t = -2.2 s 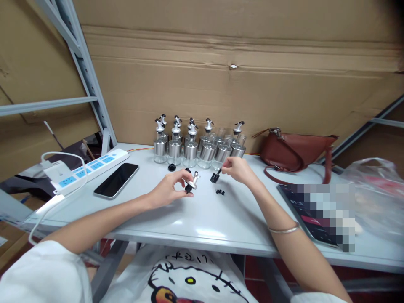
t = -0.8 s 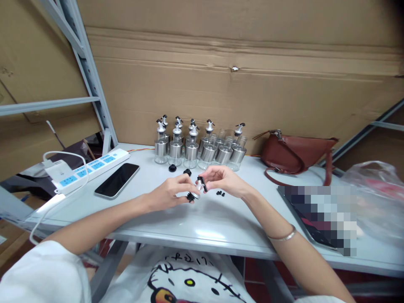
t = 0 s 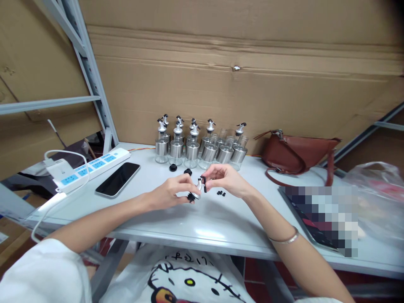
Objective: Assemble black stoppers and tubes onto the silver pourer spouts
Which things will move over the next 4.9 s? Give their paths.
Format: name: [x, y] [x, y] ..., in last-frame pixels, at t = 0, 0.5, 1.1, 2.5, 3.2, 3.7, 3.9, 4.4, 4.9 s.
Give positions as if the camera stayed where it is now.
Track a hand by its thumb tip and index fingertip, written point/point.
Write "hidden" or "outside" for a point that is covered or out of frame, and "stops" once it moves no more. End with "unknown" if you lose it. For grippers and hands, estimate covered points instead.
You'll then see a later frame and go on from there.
silver pourer spout with black stopper: [196, 191] [196, 193] [196, 193] [196, 184] [189, 180] [189, 182] [190, 182] [189, 181] [189, 186]
black flip lever: [204, 183] [205, 185] [205, 185] [203, 177] [196, 177] [195, 180] [195, 180] [197, 177] [196, 180]
left hand: [192, 198]/[200, 197] [193, 201]/[201, 198] [194, 201]/[202, 198] [197, 204]/[200, 186] [194, 182]/[190, 175] [193, 183]/[194, 173] [194, 183]/[196, 174] [193, 182]/[195, 170] [194, 185]/[196, 176]
right hand: [205, 187]/[204, 179] [206, 188]/[202, 179] [206, 191]/[201, 180] [204, 177]/[203, 170] [197, 179]/[195, 174] [195, 180]/[194, 177] [195, 181]/[196, 177] [198, 176]/[197, 175] [195, 180]/[197, 180]

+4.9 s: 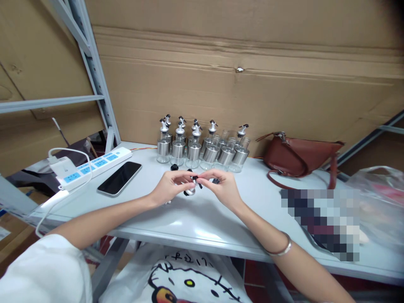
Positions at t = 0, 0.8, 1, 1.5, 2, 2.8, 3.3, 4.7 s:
silver pourer spout with black stopper: [191, 186] [188, 183] [189, 182] [194, 173] [219, 127] [216, 132] [208, 145] [195, 165]
black flip lever: [198, 181] [192, 173] [191, 172] [194, 166] [221, 120] [219, 125] [212, 130] [199, 153]
glass bottle with steel sleeve: [211, 152] [211, 152] [211, 152] [211, 152] [211, 152] [211, 152] [197, 175] [195, 194]
left hand: [196, 186]/[198, 176] [192, 176]/[191, 169] [191, 175]/[191, 170] [191, 168]/[191, 163] [187, 166]/[187, 164] [191, 176]/[191, 172] [202, 208]/[191, 159] [205, 228]/[202, 180]
right hand: [197, 180]/[198, 181] [194, 185]/[191, 176] [192, 189]/[190, 176] [191, 180]/[191, 166] [218, 128]/[216, 127] [211, 138]/[215, 132] [207, 161]/[209, 144] [212, 181]/[206, 168]

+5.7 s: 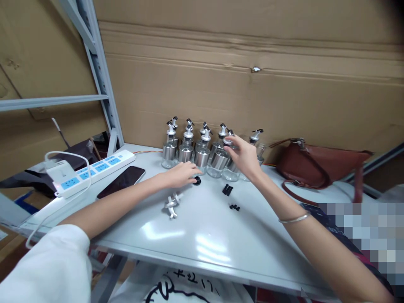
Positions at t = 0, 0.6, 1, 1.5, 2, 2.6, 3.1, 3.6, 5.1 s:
silver pourer spout: [176, 199] [176, 199] [181, 199] [192, 190] [199, 197] [200, 200] [199, 199] [200, 198] [144, 139]
small black plug: hidden hidden [237, 207] [222, 197] [212, 193] [212, 195] [211, 196] [208, 190] hidden
left hand: [195, 180]/[200, 176] [181, 197]/[185, 195] [191, 191]/[193, 195] [196, 184]/[192, 185] [201, 187]/[206, 195] [202, 192]/[205, 195] [202, 193]/[203, 195] [204, 208]/[198, 198] [147, 135]/[147, 137]
right hand: [227, 147]/[225, 141] [215, 178]/[209, 180] [239, 208]/[241, 209] [221, 201]/[227, 199] [213, 196]/[209, 196] [211, 200]/[210, 197] [214, 199]/[207, 197] [210, 201]/[207, 197] [145, 164]/[147, 160]

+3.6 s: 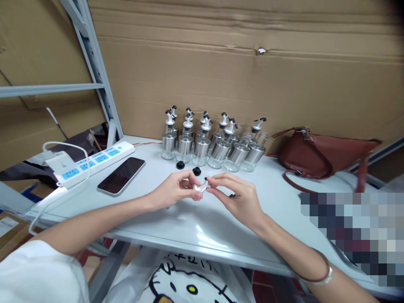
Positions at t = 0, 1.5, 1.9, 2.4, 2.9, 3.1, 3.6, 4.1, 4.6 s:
silver pourer spout: [199, 187] [141, 129] [161, 140] [199, 182] [200, 193] [201, 201] [208, 177] [222, 160] [217, 170]
small black plug: [206, 179] hidden hidden [213, 171] [208, 183] [210, 190] hidden hidden hidden
left hand: [203, 196]/[197, 187] [144, 125]/[144, 126] [168, 141]/[160, 136] [204, 173]/[202, 180] [209, 183]/[204, 191] [210, 191]/[202, 198] [186, 164]/[188, 166] [198, 171]/[202, 169] [200, 172]/[199, 164]
right hand: [209, 189]/[206, 186] [144, 156]/[147, 152] [170, 164]/[166, 166] [210, 175]/[207, 172] [210, 187]/[210, 187] [210, 197]/[211, 193] [215, 175]/[211, 170] [226, 161]/[227, 160] [220, 174]/[222, 172]

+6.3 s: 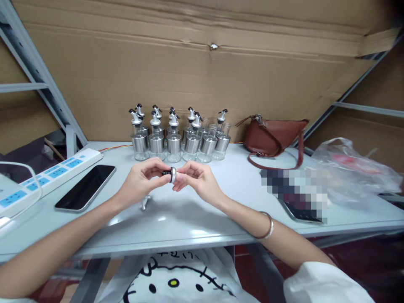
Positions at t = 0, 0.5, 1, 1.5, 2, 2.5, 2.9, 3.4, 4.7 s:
silver pourer spout: [175, 176] [181, 172] [178, 178] [176, 185] [177, 169] [176, 168] [177, 171] [180, 181] [180, 179]
round black stopper: [167, 173] [176, 171] [176, 174] [174, 182] [174, 176] [173, 179] [175, 181] [177, 188] [174, 186]
black flip lever: [202, 172] [202, 172] [202, 172] [202, 172] [202, 172] [202, 172] [203, 168] [186, 182] [183, 172]
left hand: [172, 177]/[171, 174] [173, 174]/[178, 167] [175, 182]/[170, 173] [175, 191]/[168, 182] [175, 183]/[175, 170] [172, 184]/[177, 175] [175, 188]/[179, 177] [179, 194]/[183, 185] [174, 194]/[186, 164]
right hand: [176, 177]/[179, 177] [180, 166]/[177, 170] [178, 178]/[175, 171] [180, 190]/[177, 183] [179, 184]/[182, 173] [207, 165]/[206, 166] [209, 166]/[210, 168] [191, 182]/[192, 180] [182, 168]/[185, 169]

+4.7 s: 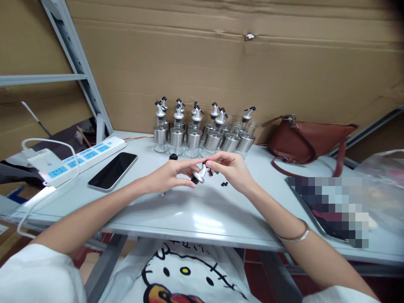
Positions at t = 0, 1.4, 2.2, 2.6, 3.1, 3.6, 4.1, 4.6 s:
silver pourer spout: [201, 173] [198, 164] [244, 114] [240, 117] [237, 121] stops
round black stopper: [195, 179] [195, 173] [241, 120] [237, 123] [235, 126] stops
black flip lever: [208, 166] [202, 155] [248, 105] [243, 109] [240, 113] stops
silver pourer spout: [163, 194] [163, 194] hidden hidden hidden [163, 189] [193, 175] [195, 177]
left hand: [195, 186]/[209, 159] [195, 179]/[199, 152] [195, 178]/[201, 161] [195, 181]/[201, 170] [193, 182]/[198, 172] [163, 184]/[167, 179] [193, 182]/[200, 173] [196, 188]/[200, 176]
right hand: [206, 162]/[206, 164] [202, 167]/[197, 157] [244, 113]/[249, 109] [241, 116]/[239, 113] [238, 120]/[236, 118] [242, 119]/[246, 108] [202, 171]/[199, 168] [204, 169]/[204, 172]

